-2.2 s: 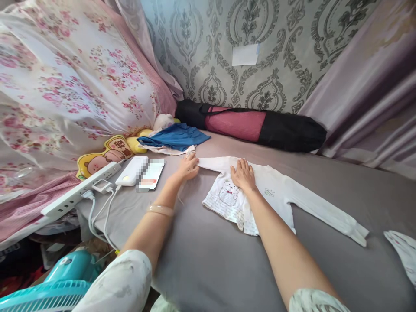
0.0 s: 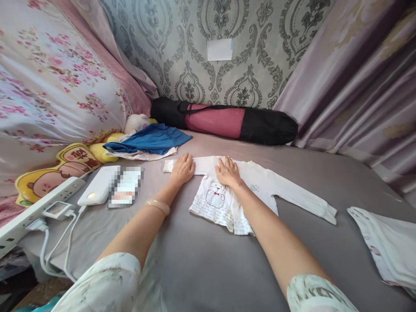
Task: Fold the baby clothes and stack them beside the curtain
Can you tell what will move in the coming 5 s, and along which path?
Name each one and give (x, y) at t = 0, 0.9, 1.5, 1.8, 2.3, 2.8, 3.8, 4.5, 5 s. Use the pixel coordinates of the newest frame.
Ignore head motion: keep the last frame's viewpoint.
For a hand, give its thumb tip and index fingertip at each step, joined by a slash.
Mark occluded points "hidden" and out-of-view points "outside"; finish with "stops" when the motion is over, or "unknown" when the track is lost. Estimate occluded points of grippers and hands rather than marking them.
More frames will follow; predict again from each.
white baby cardigan with bear pocket: (233, 194) (232, 194) (234, 194) (234, 193) (237, 195) (239, 197) (238, 197) (238, 198) (238, 201)
left hand: (195, 163)/(194, 157) (199, 167)/(200, 163) (199, 167)/(201, 164) (197, 165)/(197, 162) (198, 183)/(196, 182) (204, 201)/(195, 202) (221, 226)/(229, 222) (235, 221)/(230, 224) (220, 221)/(224, 225)
right hand: (217, 166)/(220, 159) (218, 164)/(224, 157) (247, 168)/(252, 161) (259, 167)/(258, 161) (277, 212)/(277, 221) (275, 230)/(281, 241) (251, 230)/(240, 229) (255, 204)/(249, 206) (236, 251)/(225, 237)

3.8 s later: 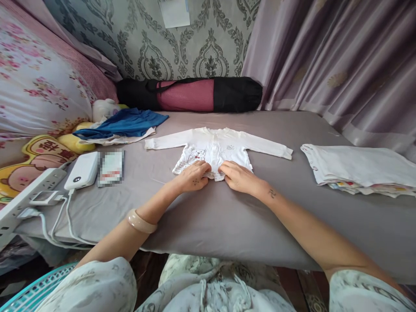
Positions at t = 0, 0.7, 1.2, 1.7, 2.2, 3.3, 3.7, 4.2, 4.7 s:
left hand: (204, 178)/(211, 174) (214, 170)/(211, 175) (202, 173)/(206, 177) (217, 162)/(220, 155) (220, 160)/(219, 150) (188, 155)/(188, 155) (181, 163)/(177, 166) (178, 166)/(176, 166) (179, 167)/(175, 169)
right hand: (228, 174)/(220, 177) (228, 153)/(224, 158) (216, 188)/(208, 183) (227, 160)/(226, 151) (223, 149)/(222, 143) (211, 164)/(204, 166) (188, 151)/(189, 146) (186, 153)/(189, 144) (185, 153)/(190, 144)

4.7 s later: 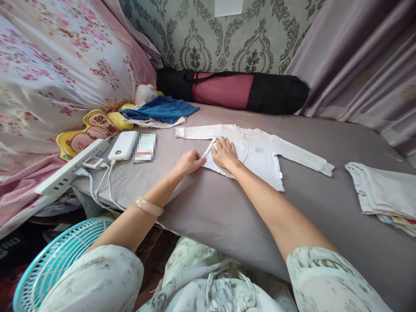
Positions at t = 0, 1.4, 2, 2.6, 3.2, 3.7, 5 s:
left hand: (205, 160)/(200, 161) (244, 167)/(242, 155) (240, 152)/(236, 142) (239, 134)/(237, 130) (241, 135)/(237, 128) (241, 135)/(237, 129) (277, 152)/(275, 139)
right hand: (212, 148)/(218, 140) (248, 165)/(247, 154) (257, 149)/(261, 142) (252, 137)/(257, 132) (260, 132)/(262, 127) (319, 164)/(313, 160) unknown

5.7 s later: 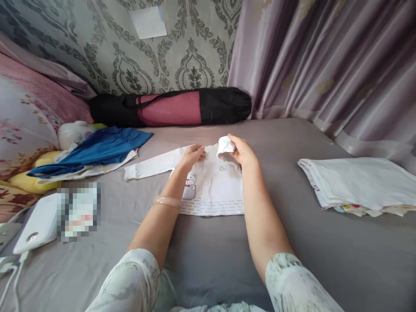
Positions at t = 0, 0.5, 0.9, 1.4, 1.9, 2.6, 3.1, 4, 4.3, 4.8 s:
left hand: (206, 146)/(206, 148) (201, 152)/(193, 143) (202, 155)/(204, 146) (206, 158)/(204, 152) (204, 157)/(199, 150) (207, 159)/(199, 151) (207, 158)/(198, 151) (195, 155)/(191, 147) (189, 154)/(186, 146) (141, 157)/(138, 158)
right hand: (226, 134)/(224, 138) (245, 129)/(233, 137) (208, 154)/(207, 146) (209, 158)/(211, 150) (222, 153)/(229, 148) (224, 157)/(231, 148) (217, 157)/(224, 148) (197, 159)/(198, 151) (195, 161)/(196, 153) (195, 161)/(195, 154)

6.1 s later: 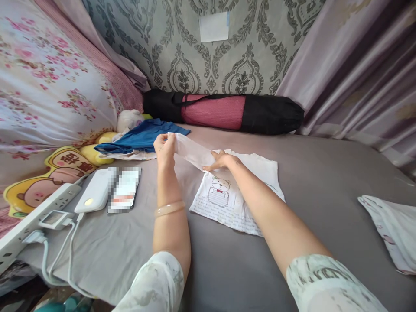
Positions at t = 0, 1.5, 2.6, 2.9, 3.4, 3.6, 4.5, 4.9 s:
left hand: (173, 134)/(173, 137) (216, 164)/(219, 156) (234, 162)/(232, 157) (231, 162)/(224, 155) (233, 160)/(228, 151) (239, 167)/(238, 158) (238, 165)/(233, 155) (234, 163)/(227, 155)
right hand: (203, 170)/(212, 151) (251, 163)/(249, 162) (236, 169)/(235, 158) (242, 167)/(244, 159) (247, 165)/(249, 155) (243, 170)/(241, 159) (247, 168)/(247, 159) (250, 168)/(251, 159)

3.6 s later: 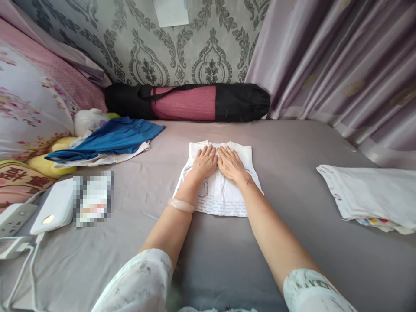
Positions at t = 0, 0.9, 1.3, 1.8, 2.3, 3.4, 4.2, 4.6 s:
left hand: (216, 156)/(216, 147) (215, 153)/(211, 145) (212, 152)/(205, 146) (206, 152)/(197, 146) (204, 151)/(198, 145) (216, 157)/(213, 148) (189, 166)/(182, 158) (186, 187)/(180, 175)
right hand: (220, 158)/(218, 148) (224, 155)/(224, 147) (227, 155)/(228, 147) (236, 153)/(246, 148) (238, 151)/(242, 145) (224, 159)/(222, 149) (255, 168)/(255, 161) (258, 191)/(255, 182)

